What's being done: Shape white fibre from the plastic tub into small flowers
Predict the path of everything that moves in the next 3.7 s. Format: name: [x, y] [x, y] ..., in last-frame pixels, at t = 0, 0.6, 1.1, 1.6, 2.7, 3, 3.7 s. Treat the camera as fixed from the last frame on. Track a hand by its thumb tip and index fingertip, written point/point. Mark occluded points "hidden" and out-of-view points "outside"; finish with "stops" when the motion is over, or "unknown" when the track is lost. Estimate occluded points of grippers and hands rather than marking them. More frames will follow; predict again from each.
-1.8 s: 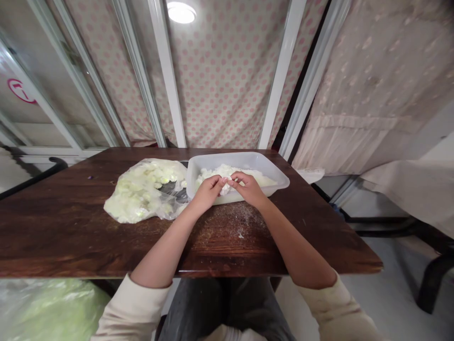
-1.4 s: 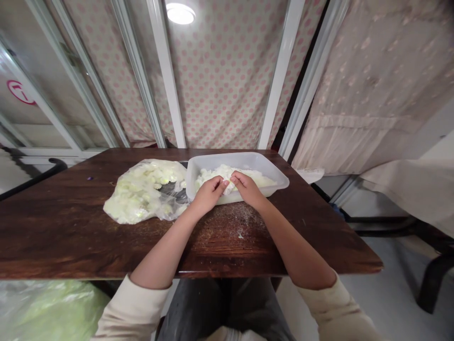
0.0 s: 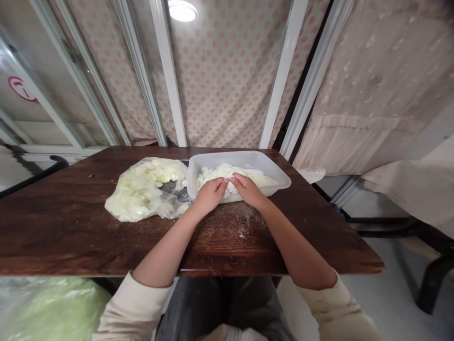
left hand: [229, 180]/[223, 191] [228, 180]/[223, 193] [228, 180]/[222, 192] [227, 178]/[219, 189] [183, 160]/[189, 164] [158, 174]/[161, 176] [178, 185]/[175, 180]
right hand: [231, 179]/[237, 186] [230, 180]/[237, 186] [230, 179]/[234, 185] [230, 179]/[238, 185] [243, 173]/[244, 173] [244, 173]/[244, 177] [241, 175]/[243, 181]

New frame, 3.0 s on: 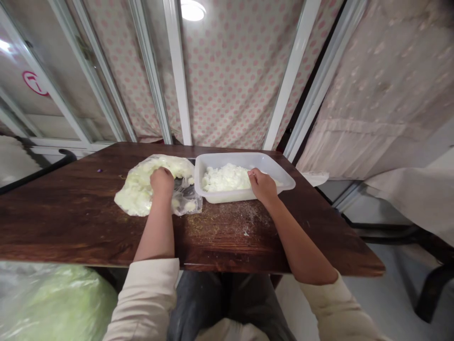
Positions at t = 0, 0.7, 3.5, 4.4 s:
left hand: [166, 171]/[168, 172] [184, 182]/[181, 177] unknown

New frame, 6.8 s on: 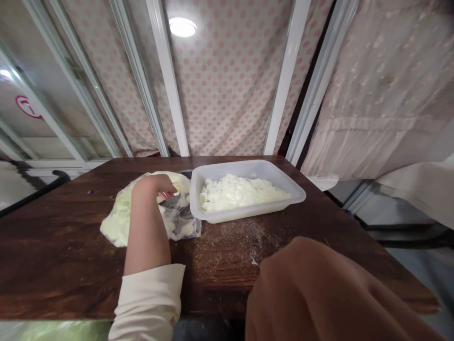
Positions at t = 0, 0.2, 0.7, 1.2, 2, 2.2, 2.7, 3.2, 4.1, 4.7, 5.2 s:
small white flower with green centre: hidden [170, 192] [224, 166] [238, 164] [227, 166] [228, 169] [232, 169] [231, 172] [232, 171] [231, 171] [234, 162]
left hand: [178, 196]/[173, 196] [178, 191]/[174, 191] [226, 173]/[221, 183] [240, 179]/[234, 161] [230, 176]/[233, 167] [231, 178]/[235, 171] [232, 178]/[242, 166] [231, 180]/[238, 168] [226, 177]/[242, 164] [225, 176]/[242, 165] [229, 168]/[244, 156]

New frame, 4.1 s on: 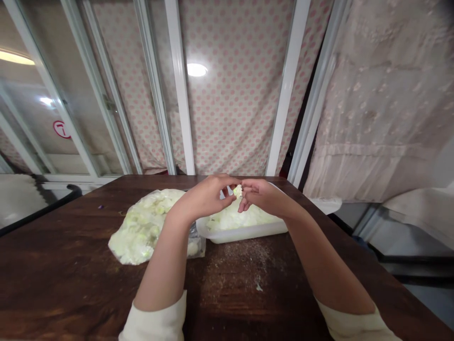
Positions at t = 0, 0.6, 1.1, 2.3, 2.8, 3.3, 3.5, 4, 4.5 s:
small white flower with green centre: [238, 191] [237, 191] [240, 184] [242, 181] [243, 181] [243, 182] [243, 183] [243, 185] [245, 188]
left hand: [234, 197]/[247, 186] [232, 196]/[247, 187] [236, 189]/[248, 179] [241, 185]/[251, 178] [245, 184]/[249, 177] [241, 184]/[246, 177] [241, 183]/[246, 179] [237, 183]/[244, 179] [236, 182]/[242, 179]
right hand: [241, 197]/[235, 196] [241, 198]/[236, 197] [243, 190]/[235, 187] [243, 186]/[237, 187] [242, 184]/[235, 184] [241, 185]/[236, 185] [241, 186]/[235, 185] [244, 187]/[233, 182] [246, 191]/[234, 183]

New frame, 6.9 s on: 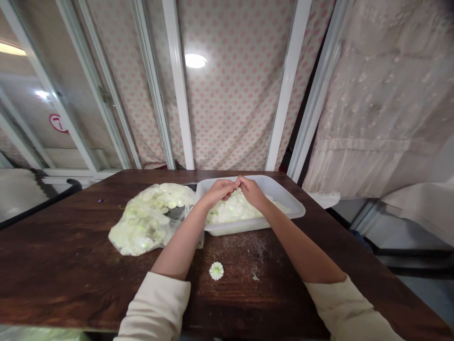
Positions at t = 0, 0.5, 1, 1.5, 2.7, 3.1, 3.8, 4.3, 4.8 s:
layered white flower piece: [236, 185] [236, 187] [234, 184] [232, 180] [233, 185] [227, 185] [226, 187] [220, 183] [228, 183]
left hand: [240, 182]/[232, 191] [239, 184]/[233, 191] [239, 184]/[233, 193] [239, 186]/[233, 193] [231, 183]/[224, 190] [234, 187]/[225, 189] [236, 193]/[223, 185] [224, 182]/[221, 183] [227, 181]/[220, 180]
right hand: [238, 182]/[239, 188] [238, 178]/[239, 187] [235, 183]/[239, 189] [236, 181]/[242, 189] [234, 181]/[239, 189] [236, 180]/[247, 189] [237, 182]/[249, 182] [240, 179]/[242, 181] [237, 188]/[232, 186]

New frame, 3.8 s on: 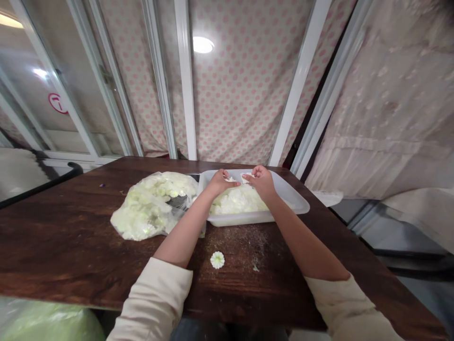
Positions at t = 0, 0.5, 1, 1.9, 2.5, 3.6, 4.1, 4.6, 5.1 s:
layered white flower piece: [231, 179] [224, 174] [232, 174] [233, 179] [231, 179] [233, 178] [236, 178] [238, 175] [240, 173]
left hand: [240, 185]/[227, 177] [228, 174]/[225, 174] [232, 173]/[224, 172] [232, 176]/[234, 171] [233, 175]/[233, 172] [234, 176]/[236, 172] [238, 175]/[239, 178] [236, 171]/[239, 164] [246, 173]/[241, 176]
right hand: [242, 174]/[254, 174] [245, 172]/[248, 173] [242, 180]/[236, 178] [241, 175]/[246, 184] [241, 178]/[242, 187] [248, 173]/[250, 182] [241, 174]/[240, 183] [237, 177]/[246, 179] [245, 171]/[245, 177]

